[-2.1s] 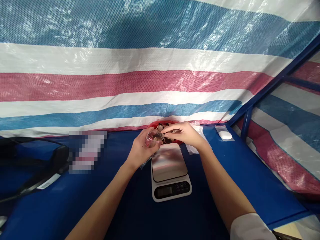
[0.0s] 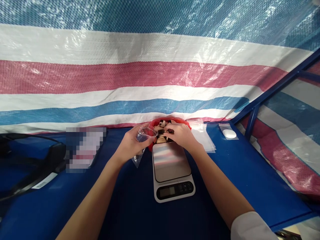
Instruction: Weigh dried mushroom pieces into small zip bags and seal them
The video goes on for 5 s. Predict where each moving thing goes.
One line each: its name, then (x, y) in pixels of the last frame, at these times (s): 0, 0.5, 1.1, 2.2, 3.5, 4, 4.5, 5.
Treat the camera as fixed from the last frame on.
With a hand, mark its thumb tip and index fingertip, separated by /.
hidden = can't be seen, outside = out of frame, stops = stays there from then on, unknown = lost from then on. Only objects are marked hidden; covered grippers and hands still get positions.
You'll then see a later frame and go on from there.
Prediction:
small clear zip bag: (143, 144) (143, 144) (149, 144) (149, 145) (145, 144) (146, 145) (152, 146) (152, 145)
dried mushroom pieces: hidden hidden hidden hidden (167, 135) (167, 134) (162, 134) (156, 137)
left hand: (157, 138)/(152, 124) (157, 138)/(153, 124) (161, 142)/(160, 128) (161, 142)/(157, 126) (158, 141)/(155, 125) (160, 141)/(157, 128) (165, 145)/(166, 134) (165, 145)/(164, 129)
right hand: (165, 133)/(164, 131) (166, 133)/(161, 130) (166, 130)/(163, 126) (167, 134)/(159, 132) (169, 137)/(165, 136) (169, 135)/(166, 135) (164, 136)/(161, 134) (158, 139)/(154, 138)

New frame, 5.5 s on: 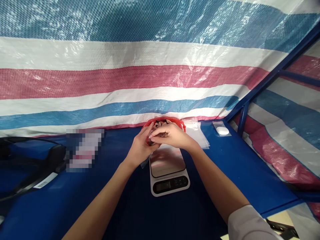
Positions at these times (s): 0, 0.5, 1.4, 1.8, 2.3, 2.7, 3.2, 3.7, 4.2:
small clear zip bag: (150, 143) (155, 145) (168, 146) (168, 145) (168, 145) (168, 145) (168, 145) (168, 145) (170, 148)
left hand: (160, 142)/(156, 121) (164, 149)/(161, 126) (157, 159)/(158, 148) (141, 151)/(141, 142) (141, 155)/(139, 143) (141, 155)/(138, 143) (141, 155)/(139, 143) (142, 153)/(140, 143) (164, 155)/(164, 144)
right hand: (152, 139)/(149, 140) (162, 141)/(159, 139) (186, 146)/(184, 144) (197, 138)/(194, 137) (188, 152)/(184, 142) (188, 152)/(184, 141) (188, 152)/(184, 141) (190, 148)/(187, 139) (183, 144)/(181, 138)

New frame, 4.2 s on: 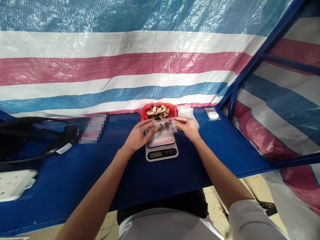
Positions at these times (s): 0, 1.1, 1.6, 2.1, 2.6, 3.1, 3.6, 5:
small clear zip bag: (162, 127) (158, 124) (159, 122) (160, 126) (161, 130) (162, 132) stops
left hand: (154, 130)/(156, 123) (163, 115)/(166, 113) (157, 110)/(154, 107) (155, 110)/(156, 113) (153, 115)/(153, 119) (151, 117)/(151, 120) (152, 120)/(151, 123) (154, 121)/(154, 124)
right hand: (171, 121)/(171, 119) (165, 116)/(161, 113) (168, 112)/(167, 110) (167, 110)/(165, 112) (168, 113)/(167, 117) (169, 115)/(167, 118) (167, 116)/(166, 119) (165, 118)/(165, 119)

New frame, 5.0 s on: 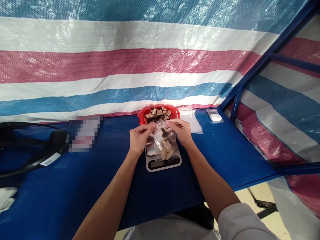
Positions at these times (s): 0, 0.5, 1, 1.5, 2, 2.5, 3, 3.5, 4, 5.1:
small clear zip bag: (163, 141) (163, 143) (162, 144) (161, 144) (161, 143) (162, 143) (162, 143) (162, 145) (162, 143) (133, 138)
left hand: (156, 126)/(155, 130) (157, 127)/(157, 129) (156, 128)/(156, 130) (158, 128)/(157, 127) (156, 127)/(155, 129) (156, 127)/(155, 129) (154, 126)/(154, 128) (157, 127)/(156, 129) (155, 126)/(154, 127) (125, 121)/(128, 123)
right hand: (167, 123)/(167, 124) (165, 126)/(165, 126) (166, 125)/(165, 126) (165, 127)/(164, 127) (167, 125)/(166, 126) (165, 126)/(165, 127) (165, 126)/(164, 127) (162, 129)/(162, 128) (165, 126)/(164, 127) (141, 123)/(140, 121)

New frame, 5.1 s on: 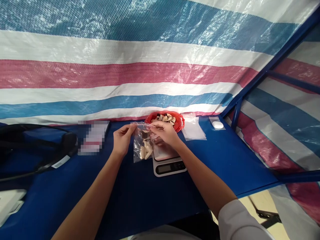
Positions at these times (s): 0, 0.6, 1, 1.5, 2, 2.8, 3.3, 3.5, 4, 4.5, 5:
small clear zip bag: (143, 142) (132, 132) (133, 130) (132, 128) stops
left hand: (136, 125)/(137, 127) (127, 128)/(126, 125) (130, 133)/(133, 130) (131, 134)/(134, 129) (134, 135)/(137, 131) (146, 140)/(145, 132) stops
right hand: (150, 128)/(149, 127) (138, 120)/(136, 118) (135, 133)/(132, 129) (135, 137)/(132, 132) (145, 140)/(141, 135) (186, 142)/(183, 135) (186, 142)/(183, 134) (186, 142)/(183, 134) (189, 133)/(186, 128) (190, 133)/(186, 132) (198, 128)/(194, 127)

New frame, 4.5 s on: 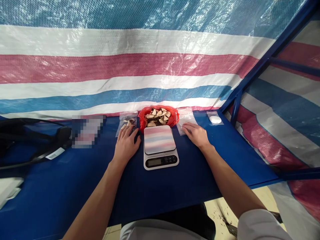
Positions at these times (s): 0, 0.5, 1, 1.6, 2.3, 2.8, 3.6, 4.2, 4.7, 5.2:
small clear zip bag: (186, 120) (186, 123) (163, 132) (160, 135) (152, 132) (151, 125) (150, 130) (147, 131) (147, 132) (152, 129)
left hand: (138, 136)/(140, 130) (137, 134)/(138, 128) (150, 124)/(153, 124) (152, 126)/(155, 122) (148, 116)/(148, 113) (143, 116)/(143, 116) (144, 114)/(142, 120) (150, 116)/(148, 124) (151, 118)/(148, 126) (151, 120)/(150, 116)
right hand: (184, 128)/(181, 127) (191, 123)/(188, 122) (175, 121)/(171, 122) (168, 120)/(166, 122) (156, 118)/(153, 116) (156, 117)/(155, 117) (154, 115)/(153, 117) (151, 117)/(150, 120) (153, 122)/(154, 126) (157, 119)/(159, 123)

